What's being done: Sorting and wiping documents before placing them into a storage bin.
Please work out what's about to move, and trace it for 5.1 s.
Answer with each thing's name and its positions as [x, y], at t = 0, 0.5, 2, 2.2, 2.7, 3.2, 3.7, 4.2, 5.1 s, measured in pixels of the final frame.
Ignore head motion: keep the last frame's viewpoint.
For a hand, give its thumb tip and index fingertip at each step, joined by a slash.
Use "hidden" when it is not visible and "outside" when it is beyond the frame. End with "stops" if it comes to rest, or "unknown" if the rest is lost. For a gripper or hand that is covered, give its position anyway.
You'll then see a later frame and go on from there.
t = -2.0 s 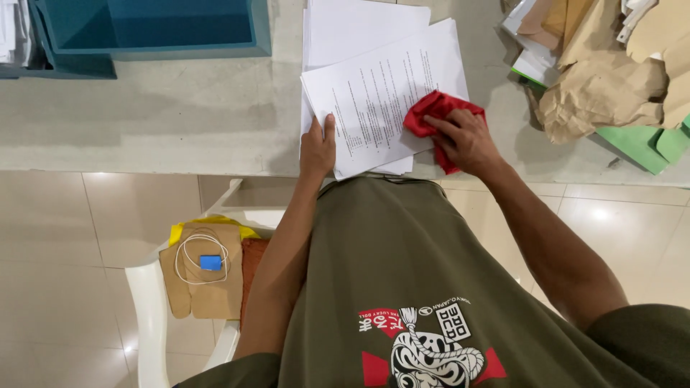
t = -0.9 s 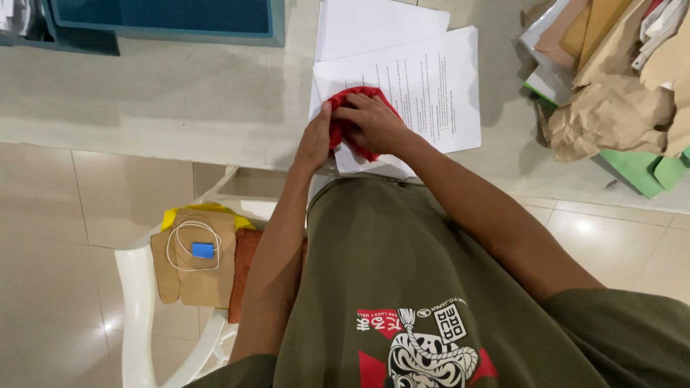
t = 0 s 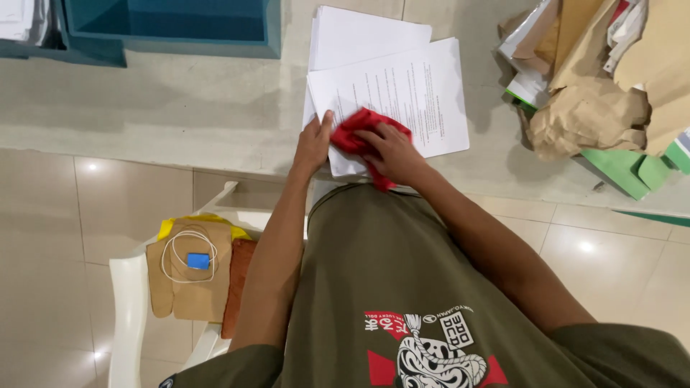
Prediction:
red cloth: [369, 138] [439, 147] [372, 149] [374, 151] [359, 150] [326, 154] [386, 184] [522, 153] [496, 142]
printed white document: [389, 105] [386, 101] outside outside outside stops
printed white document: [369, 38] [369, 38] [369, 38] [369, 38] [369, 38] [369, 38] [380, 77] [408, 88] [414, 78]
left hand: [326, 111]/[330, 118] [348, 131]/[337, 118] [7, 69]/[13, 56] outside outside [65, 31]/[24, 11] [49, 17]/[11, 3] [343, 148]/[343, 130] [369, 151]/[363, 153]
right hand: [363, 158]/[356, 132] [429, 153]/[439, 128] [340, 156]/[336, 140] [335, 159]/[334, 142] [319, 155]/[316, 140] [299, 150]/[290, 135] [378, 166]/[373, 157] [525, 162]/[531, 143] [403, 164]/[397, 151]

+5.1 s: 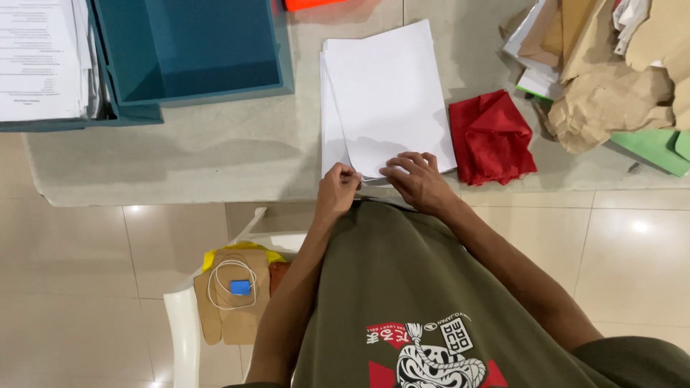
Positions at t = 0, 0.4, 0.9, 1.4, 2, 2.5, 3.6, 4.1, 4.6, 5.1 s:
printed white document: [389, 101] [391, 104] [391, 104] [391, 105] [390, 111] [383, 128] [391, 155] [398, 159] [398, 183] [401, 171]
left hand: [359, 174]/[355, 176] [352, 161]/[350, 170] [356, 176]/[349, 165] [352, 196]/[357, 173] [357, 173]/[356, 167] [353, 183]/[351, 174] [344, 195]/[349, 184] [338, 201]/[341, 184] [329, 199]/[342, 169] [332, 191]/[345, 164]
right hand: [391, 182]/[383, 171] [389, 177]/[385, 170] [383, 192]/[375, 170] [386, 189]/[378, 169] [391, 190]/[385, 168] [419, 186]/[408, 171] [442, 200]/[434, 186] [441, 207]/[433, 190] [467, 208]/[462, 189] [485, 202]/[481, 177]

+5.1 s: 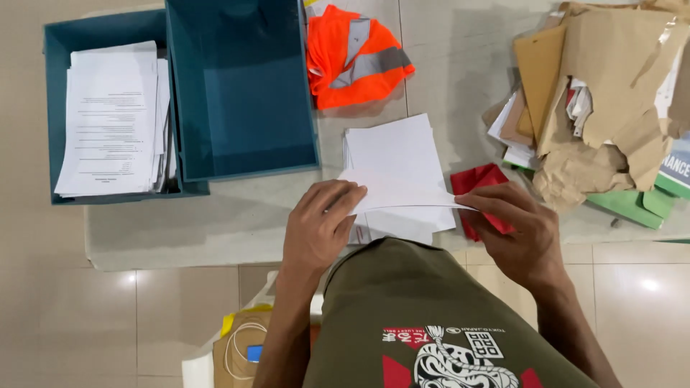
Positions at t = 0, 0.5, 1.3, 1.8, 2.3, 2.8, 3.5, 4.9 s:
red cloth: [481, 194] [481, 194] [481, 194] [481, 194] [481, 194] [502, 197] [506, 191] [427, 173]
printed white document: [403, 200] [409, 213] [416, 218] [431, 181] [397, 188] [400, 185] stops
left hand: [349, 218]/[361, 194] [348, 224]/[359, 205] [388, 235]/[393, 222] [369, 194]/[368, 197] [354, 188]/[357, 198] [364, 202]/[357, 199] [365, 197]/[356, 193] [367, 198]/[357, 192]
right hand: [471, 224]/[464, 203] [474, 229]/[466, 206] [446, 232]/[443, 207] [473, 231]/[525, 159] [467, 245]/[495, 201] [481, 213]/[492, 193] [482, 208]/[496, 189] [428, 190]/[433, 179]

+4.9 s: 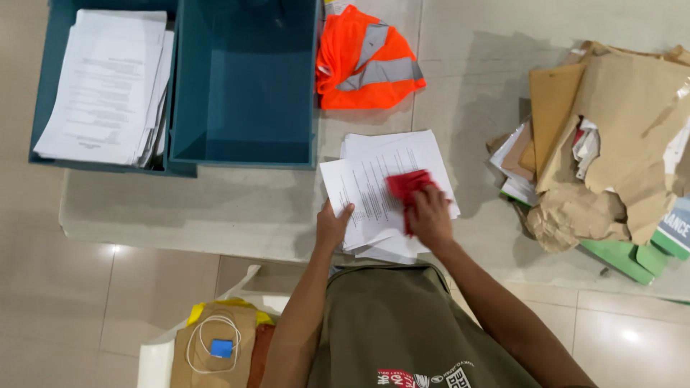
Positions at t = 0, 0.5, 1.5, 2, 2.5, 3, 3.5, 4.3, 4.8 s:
red cloth: [413, 194] [410, 198] [363, 226] [380, 215] [392, 215] [351, 235] [322, 188] [346, 169] [328, 178]
right hand: [415, 208]/[422, 197] [411, 215]/[414, 191] [379, 220]/[382, 198] [400, 209]/[405, 188] [410, 229]/[408, 206] [389, 252]/[382, 225] [350, 215]/[345, 187] [366, 194]/[365, 169] [351, 208]/[347, 179]

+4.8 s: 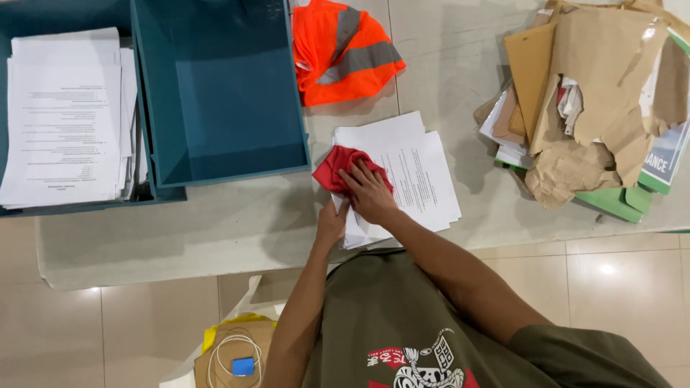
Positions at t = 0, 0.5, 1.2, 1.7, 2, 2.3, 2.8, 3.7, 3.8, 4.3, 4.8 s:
red cloth: [348, 172] [394, 153] [412, 168] [412, 167] [408, 163] [382, 174] [380, 165] [353, 166] [372, 161] [348, 165] [408, 154]
printed white document: [395, 190] [392, 190] [392, 180] [386, 171] [386, 177] [392, 175] [394, 170] [401, 192] [400, 187] [397, 191] [394, 183]
left hand: [348, 200]/[345, 198] [349, 198]/[346, 198] [351, 191]/[347, 197] [347, 185]/[344, 190] [349, 185]/[346, 190] [348, 184]/[342, 187] [347, 173]/[343, 170] [344, 195]/[344, 192] [345, 189]/[342, 180] [338, 193]/[335, 193] [340, 176]/[341, 183]
right hand: [353, 197]/[346, 169] [385, 174]/[391, 149] [411, 192]/[409, 166] [411, 194]/[410, 166] [404, 185]/[413, 164] [380, 203]/[377, 167] [375, 192]/[376, 158] [353, 188]/[347, 159] [370, 186]/[366, 158] [349, 188]/[341, 161] [395, 173]/[403, 148]

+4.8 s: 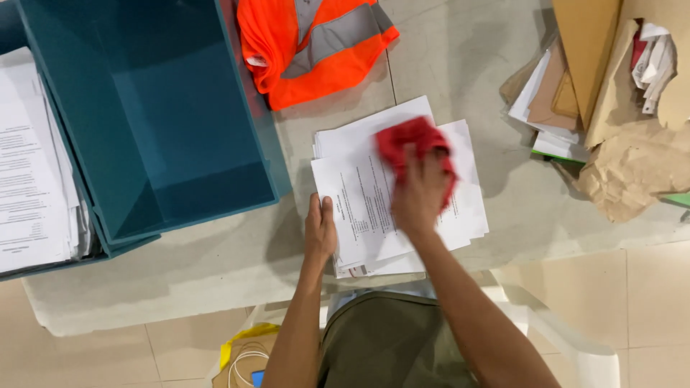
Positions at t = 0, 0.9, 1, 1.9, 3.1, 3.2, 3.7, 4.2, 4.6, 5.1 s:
red cloth: [415, 154] [456, 202] [435, 206] [367, 264] [467, 221] [469, 229] [405, 151] [439, 212] [335, 219] [496, 207]
left hand: [326, 198]/[331, 199] [333, 202]/[338, 200] [336, 207]/[338, 193] [339, 217]/[339, 203] [338, 216]/[341, 204] [347, 222]/[341, 205] [343, 222]/[338, 204] [320, 216]/[329, 208] [306, 216]/[336, 209] [344, 238]/[343, 217]
right hand: [399, 181]/[407, 147] [458, 232]/[454, 205] [443, 233]/[438, 207] [378, 281]/[354, 275] [483, 246]/[464, 228] [482, 249]/[465, 233] [416, 176]/[403, 152] [447, 234]/[438, 209] [352, 236]/[334, 216] [493, 211]/[503, 192]

